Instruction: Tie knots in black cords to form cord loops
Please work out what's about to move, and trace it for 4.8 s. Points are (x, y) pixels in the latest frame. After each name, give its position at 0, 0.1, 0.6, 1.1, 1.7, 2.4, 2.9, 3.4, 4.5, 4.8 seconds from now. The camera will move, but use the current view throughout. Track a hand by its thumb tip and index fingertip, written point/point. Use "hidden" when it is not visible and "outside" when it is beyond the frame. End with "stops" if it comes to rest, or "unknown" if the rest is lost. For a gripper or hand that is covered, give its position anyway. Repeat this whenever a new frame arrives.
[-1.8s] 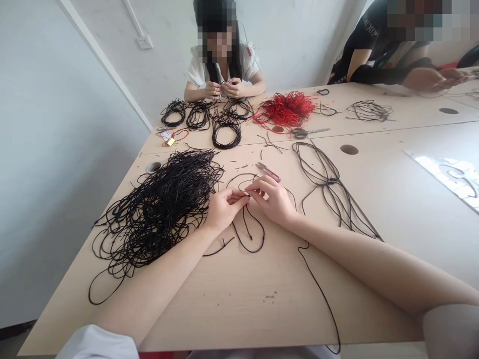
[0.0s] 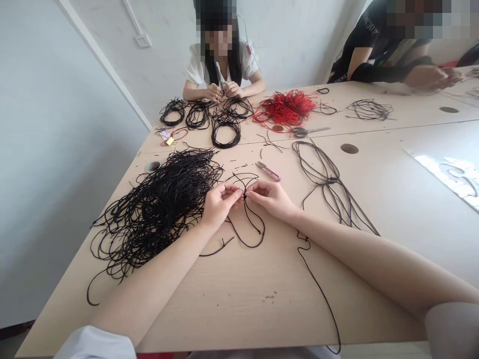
left hand: (243, 190)/(241, 192) (243, 190)/(241, 192) (246, 193)/(245, 192) (245, 193)/(244, 192) (243, 192)/(242, 192) (245, 193)/(246, 194) (245, 194)/(246, 194) (242, 196)/(242, 196) (246, 192)/(247, 199) (247, 193)/(249, 202)

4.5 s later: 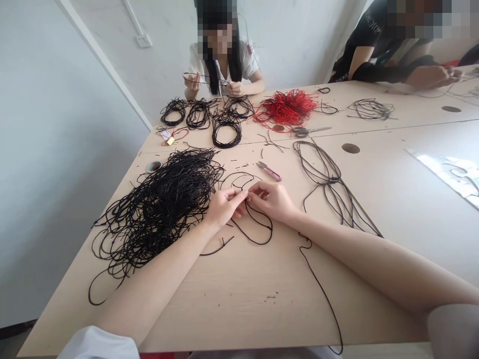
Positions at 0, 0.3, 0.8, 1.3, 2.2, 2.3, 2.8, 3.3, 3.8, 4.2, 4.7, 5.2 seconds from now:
left hand: (248, 191)/(249, 199) (249, 193)/(250, 201) (246, 191)/(247, 194) (249, 193)/(246, 197) (241, 189)/(241, 193) (241, 189)/(241, 193) (243, 190)/(243, 194) (245, 191)/(245, 196) (246, 192)/(246, 196) (242, 189)/(241, 190) (247, 194)/(247, 194) (247, 195)/(245, 192)

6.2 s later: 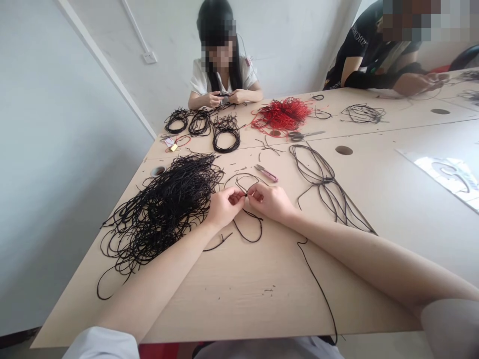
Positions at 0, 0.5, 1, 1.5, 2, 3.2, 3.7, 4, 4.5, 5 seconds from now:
long kinked black cord strand: (301, 245) (301, 245) (301, 245) (271, 238) (276, 237) (302, 196) (298, 180) stops
left hand: (245, 199)/(245, 197) (245, 194)/(244, 195) (247, 197)/(246, 196) (241, 191)/(240, 192) (247, 197)/(246, 196) (244, 189)/(243, 191) (247, 193)/(246, 193) (249, 195)/(247, 194) stops
right hand: (253, 198)/(251, 196) (251, 194)/(251, 195) (254, 197)/(255, 196) (272, 173)/(276, 167) (251, 197)/(246, 190) (277, 166)/(268, 164) (253, 194)/(253, 194) (254, 193)/(253, 193) (254, 196)/(252, 196) (251, 197)/(252, 197)

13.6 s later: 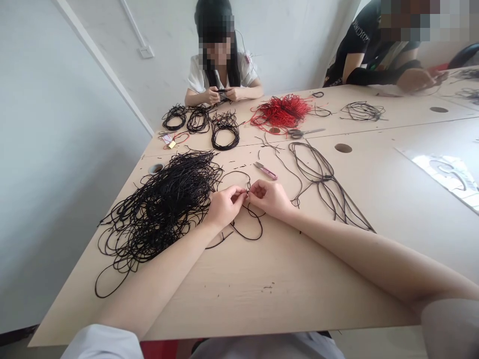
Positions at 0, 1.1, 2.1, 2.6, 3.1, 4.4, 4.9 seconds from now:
right hand: (253, 196)/(253, 196) (255, 186)/(251, 189) (253, 189)/(252, 188) (252, 192)/(251, 194) (251, 197)/(253, 196) (257, 199)/(257, 197) (249, 192)/(248, 193)

